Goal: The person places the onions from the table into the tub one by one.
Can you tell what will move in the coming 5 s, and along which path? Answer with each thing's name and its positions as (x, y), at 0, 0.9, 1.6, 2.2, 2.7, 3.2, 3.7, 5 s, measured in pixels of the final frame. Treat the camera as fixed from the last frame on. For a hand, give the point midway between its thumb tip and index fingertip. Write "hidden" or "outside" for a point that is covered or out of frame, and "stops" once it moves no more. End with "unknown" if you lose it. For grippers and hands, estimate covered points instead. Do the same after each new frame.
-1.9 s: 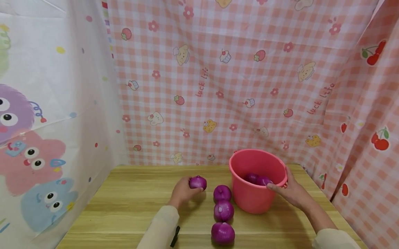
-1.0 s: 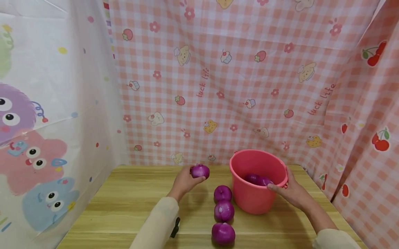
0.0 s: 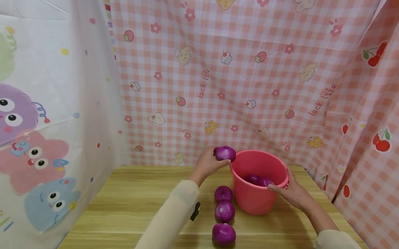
left hand: (225, 153) (240, 158) (220, 169) (215, 190) (214, 210) (218, 226) (220, 228) (221, 224)

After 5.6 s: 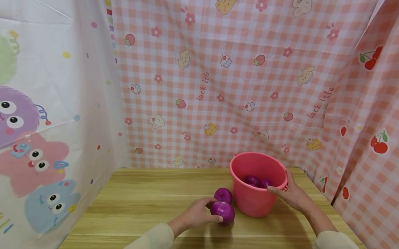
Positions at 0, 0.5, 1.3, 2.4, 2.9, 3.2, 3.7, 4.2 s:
purple onion: (222, 212) (223, 190) (243, 162) (244, 176) stops
left hand: (219, 207) (220, 185) (243, 159) (223, 163) (217, 172) (215, 181) (216, 198) (221, 207)

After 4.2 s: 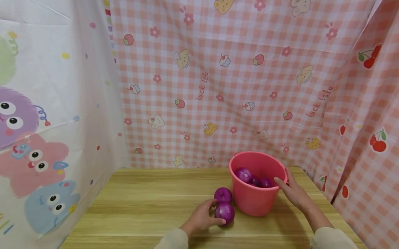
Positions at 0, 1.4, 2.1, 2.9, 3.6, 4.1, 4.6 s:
purple onion: (224, 214) (221, 209) (214, 194) (223, 164) (245, 174) stops
left hand: (220, 207) (220, 204) (214, 190) (223, 162) (248, 159) (233, 155) (221, 162)

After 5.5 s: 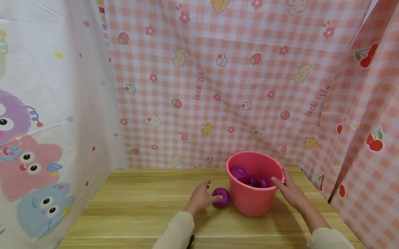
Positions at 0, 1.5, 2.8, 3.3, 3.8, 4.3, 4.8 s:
purple onion: (221, 198) (222, 197) (207, 173) (215, 160) (236, 154) (256, 158) (265, 183)
left hand: (215, 186) (219, 193) (208, 170) (216, 159) (236, 153) (255, 156) (249, 155)

